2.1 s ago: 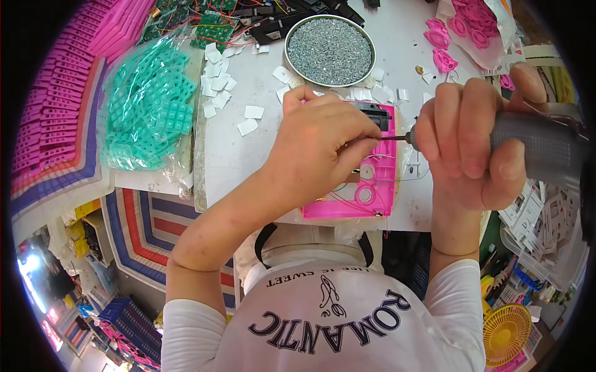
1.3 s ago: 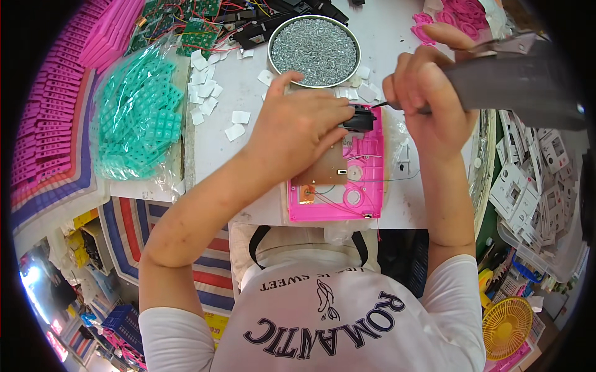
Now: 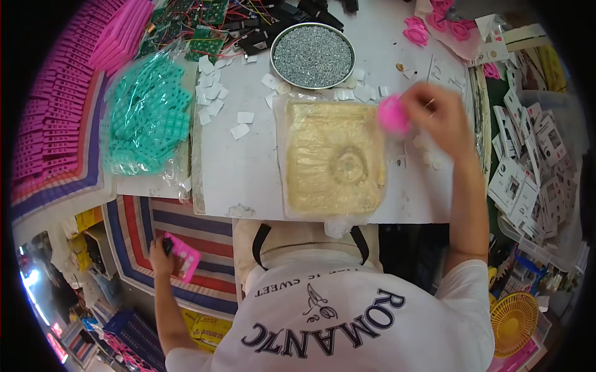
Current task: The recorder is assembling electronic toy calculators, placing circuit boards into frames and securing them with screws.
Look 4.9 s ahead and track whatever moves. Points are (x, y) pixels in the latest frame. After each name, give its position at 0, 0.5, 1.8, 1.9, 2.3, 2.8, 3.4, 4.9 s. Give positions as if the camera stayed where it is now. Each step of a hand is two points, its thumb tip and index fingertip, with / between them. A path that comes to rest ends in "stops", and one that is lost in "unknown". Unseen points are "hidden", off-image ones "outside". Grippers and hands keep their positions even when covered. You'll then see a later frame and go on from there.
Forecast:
pink frame with electronics: (180, 257) (218, 226) stops
pink round dial: (393, 113) (350, 165) (361, 168) stops
pink calculator frame: hidden hidden (147, 57) (320, 156) (293, 181) (302, 172) (331, 117) (308, 136)
white printed faceplate: hidden hidden hidden hidden hidden (526, 136) (300, 153) (281, 152)
left hand: (170, 252)/(163, 237) (293, 235)/(296, 217) (182, 112)/(93, 52) (291, 211)/(202, 106) (261, 183)/(223, 120) (270, 189)/(251, 133) (250, 177)/(268, 137) (292, 170)/(219, 110)
right hand: (408, 103)/(408, 102) (359, 156)/(365, 153) (340, 218)/(351, 162) (332, 238)/(328, 172) (497, 122)/(501, 107) (541, 157)/(542, 141) (308, 255)/(280, 206) (349, 136)/(324, 97)

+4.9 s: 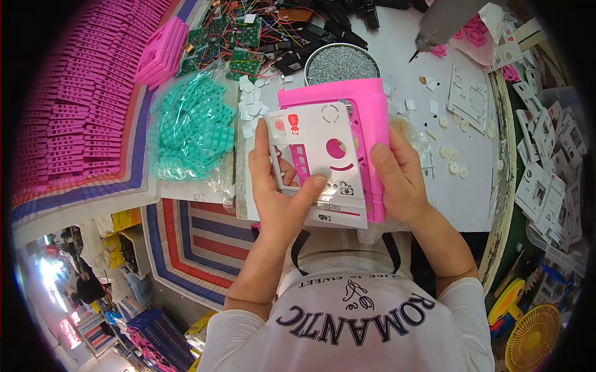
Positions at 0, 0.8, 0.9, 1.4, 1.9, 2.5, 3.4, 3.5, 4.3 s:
pink calculator frame: (340, 149) (336, 142) (324, 135) (314, 134) (312, 141) (330, 152) (366, 174) (365, 178) (361, 167)
white printed faceplate: (317, 163) (323, 153) (312, 147) (308, 146) (305, 152) (323, 162) (356, 198) (355, 201) (353, 193)
left hand: (327, 179)/(260, 125) (326, 164)/(262, 114) (319, 158)/(252, 114) (245, 130)/(260, 108) (237, 123)/(268, 117) (248, 97)/(280, 113) (320, 171)/(330, 151) (318, 176)/(331, 157) (308, 172)/(329, 158)
right hand: (374, 147)/(353, 114) (372, 136)/(347, 112) (356, 168)/(345, 127) (354, 208)/(344, 166) (358, 208)/(344, 169) (365, 218)/(354, 179) (413, 145)/(395, 130) (412, 153)/(393, 138) (400, 168)/(387, 137)

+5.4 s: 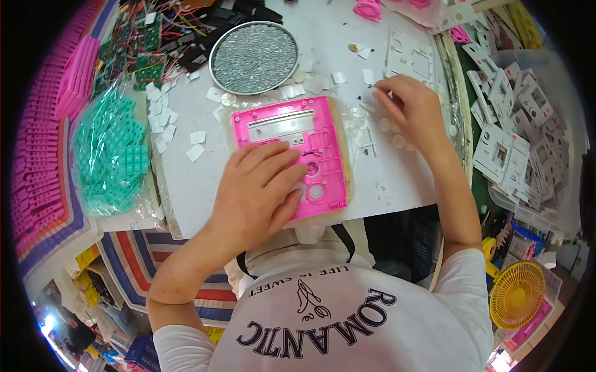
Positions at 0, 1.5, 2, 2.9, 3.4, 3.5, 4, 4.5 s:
grey electric screwdriver: hidden hidden hidden (368, 204) (367, 154) (434, 118) (450, 72) (480, 6)
pink calculator frame: (291, 156) (299, 159) (299, 159) (294, 158) (303, 151) (298, 154) (289, 159) (289, 159)
white printed faceplate: (284, 127) (289, 191) (289, 191) (281, 125) (283, 124) (277, 127) (272, 199) (272, 199)
teal rubber keypad: hidden hidden hidden hidden hidden hidden (144, 146) (212, 167)
left hand: (294, 192)/(302, 170) (256, 58)/(247, 58) (290, 134)/(286, 127) (313, 190)/(311, 165) (312, 189)/(309, 167) (280, 180)/(275, 161) (142, 165)/(139, 138) (196, 183)/(178, 161)
right hand: (379, 103)/(377, 94) (324, 163)/(328, 139) unknown

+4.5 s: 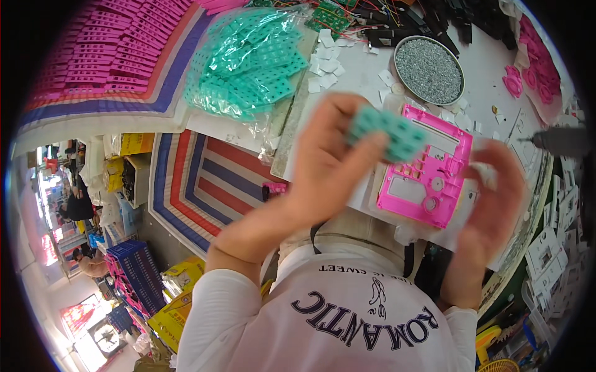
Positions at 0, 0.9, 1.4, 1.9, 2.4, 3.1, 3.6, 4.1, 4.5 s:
teal rubber keypad: (386, 133) (413, 158) stops
brown wired circuit board: hidden hidden hidden outside outside (359, 109) (357, 105) (342, 107) (365, 166)
left hand: (378, 137)/(370, 108) (348, 174)/(351, 155) (326, 22)/(325, 15) outside outside (362, 137)/(382, 114) (353, 124)/(373, 86) (350, 139)/(363, 92) (364, 194)/(388, 140)
right hand: (483, 215)/(517, 167) (411, 181)/(422, 135) (385, 227)/(403, 159) (385, 223)/(401, 159) (430, 189)/(425, 120) (455, 129)/(440, 122) (418, 147)/(414, 157) (422, 181)/(421, 173) (491, 332)/(491, 318)

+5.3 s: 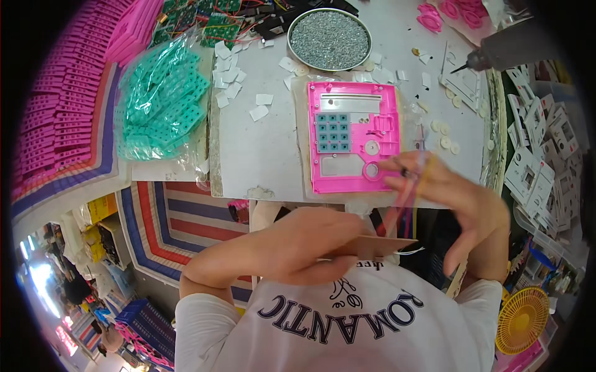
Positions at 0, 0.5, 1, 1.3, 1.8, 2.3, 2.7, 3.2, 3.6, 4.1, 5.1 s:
grey electric screwdriver: (517, 45) (517, 45) (517, 45) (517, 45) (517, 45) (517, 45) (517, 45) (517, 45) (517, 45) outside (449, 89)
brown wired circuit board: (368, 246) (350, 132) (347, 132) (343, 139) (345, 142) (343, 131) stops
left hand: (341, 256)/(370, 235) (332, 218)/(325, 163) (313, 190)/(316, 166) (307, 167)/(304, 159) (307, 169)/(318, 147) (291, 154)/(294, 135) (300, 155)/(309, 140) (320, 177)/(327, 149) (309, 42)/(305, 38) (322, 27)/(313, 28) (336, 141)/(329, 139)
right hand: (418, 240)/(393, 198) (342, 126)/(336, 111) (339, 120)/(339, 102) (336, 131)/(334, 110) (343, 125)/(349, 107) (342, 112)/(346, 106) (340, 116)/(345, 104) (354, 149)/(345, 104) (339, 189)/(337, 139) unknown

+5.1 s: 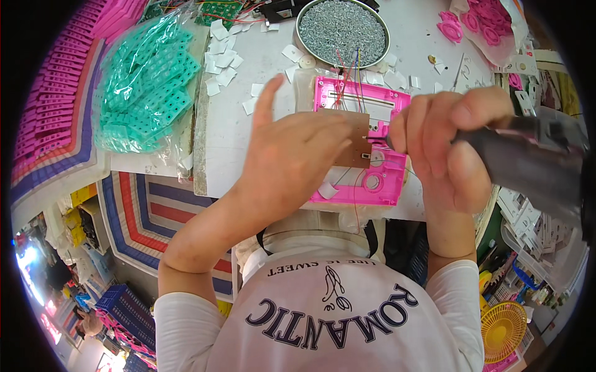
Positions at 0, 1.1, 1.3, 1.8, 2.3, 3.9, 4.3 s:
grey electric screwdriver: (517, 158) (512, 150) (490, 104) (459, 87) (507, 157) hidden hidden
left hand: (342, 148)/(336, 147) (352, 150)/(349, 141) (327, 39)/(321, 36) (336, 23)/(323, 27) (324, 146)/(326, 140) (331, 175)/(330, 169) (324, 177)/(323, 164)
right hand: (457, 156)/(459, 100) (471, 171)/(455, 102) (413, 119)/(401, 70) (329, 107)/(346, 87) (458, 176)/(436, 99) (342, 177)/(342, 169) (348, 176)/(347, 167)

